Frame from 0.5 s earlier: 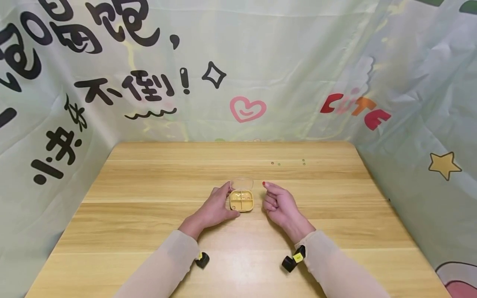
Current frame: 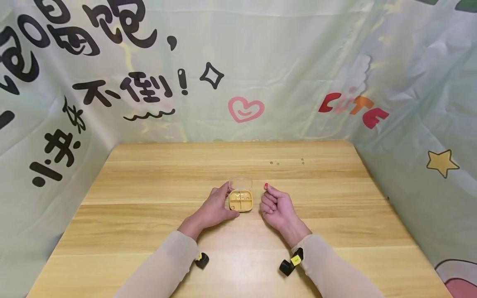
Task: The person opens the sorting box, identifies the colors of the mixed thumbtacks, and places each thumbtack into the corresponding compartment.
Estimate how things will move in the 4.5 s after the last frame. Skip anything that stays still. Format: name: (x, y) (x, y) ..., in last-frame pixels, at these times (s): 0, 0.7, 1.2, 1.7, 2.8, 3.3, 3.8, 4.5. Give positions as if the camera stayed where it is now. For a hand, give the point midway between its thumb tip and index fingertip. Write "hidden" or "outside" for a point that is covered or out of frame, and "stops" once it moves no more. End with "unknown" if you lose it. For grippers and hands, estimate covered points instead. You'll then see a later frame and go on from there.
red thumbtack: (266, 185) (267, 186) (266, 186) (248, 193) hidden hidden (236, 208) (236, 208)
right hand: (271, 188) (272, 188) (272, 189) (252, 196) (242, 209) (244, 203) (271, 174) (276, 160)

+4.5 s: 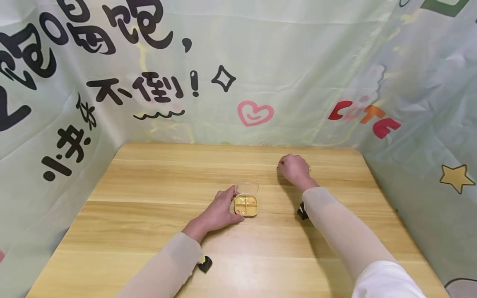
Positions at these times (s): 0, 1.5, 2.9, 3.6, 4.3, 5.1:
right hand: (283, 165) (281, 166) (273, 187) (272, 192) (281, 190) (281, 191)

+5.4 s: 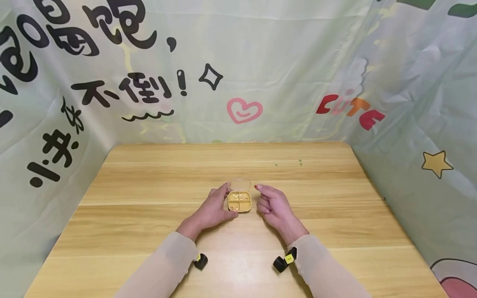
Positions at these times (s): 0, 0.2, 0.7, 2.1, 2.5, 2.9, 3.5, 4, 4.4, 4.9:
green thumbtack: (277, 165) (277, 165) (277, 165) hidden hidden hidden hidden (268, 172) (265, 177) (266, 182)
right hand: (261, 189) (251, 193) (241, 203) (281, 164) (281, 162) (282, 164) (280, 165) (273, 172) (270, 178) (272, 184)

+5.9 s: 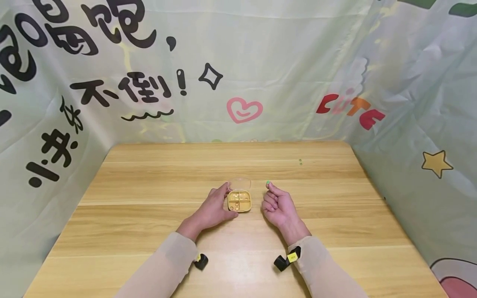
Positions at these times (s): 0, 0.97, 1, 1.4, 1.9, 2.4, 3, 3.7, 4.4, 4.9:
green thumbtack: (268, 183) (258, 188) (257, 189) (248, 199) (243, 205) stops
right hand: (274, 185) (264, 191) (262, 192) (252, 201) (247, 208) (252, 201) (286, 178) (308, 160) (308, 165) (305, 168)

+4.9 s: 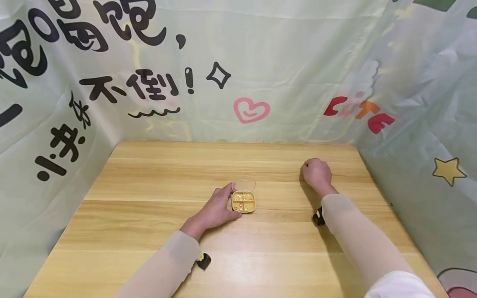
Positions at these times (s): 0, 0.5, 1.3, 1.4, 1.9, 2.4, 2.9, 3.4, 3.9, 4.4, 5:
green thumbtack: hidden (285, 175) (267, 188) (266, 188) (266, 187) (270, 187) (269, 188) (269, 188) (269, 188) (257, 194) (251, 203)
right hand: (311, 170) (290, 175) (271, 188) (270, 189) (272, 190) (275, 190) (275, 190) (275, 191) (274, 191) (261, 197) (256, 205)

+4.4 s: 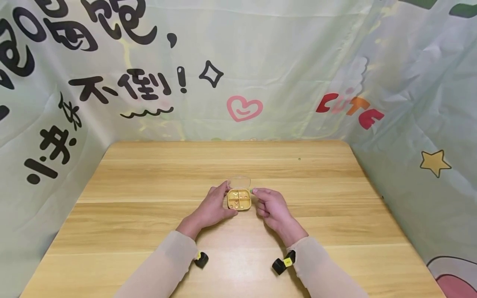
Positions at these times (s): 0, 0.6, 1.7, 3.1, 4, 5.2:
green thumbtack: (252, 191) (247, 200) (246, 206) stops
green thumbtack: (300, 159) (300, 159) (300, 159) hidden (286, 162) (266, 180)
right hand: (257, 194) (251, 202) (267, 188) (305, 157) (290, 158) (270, 179)

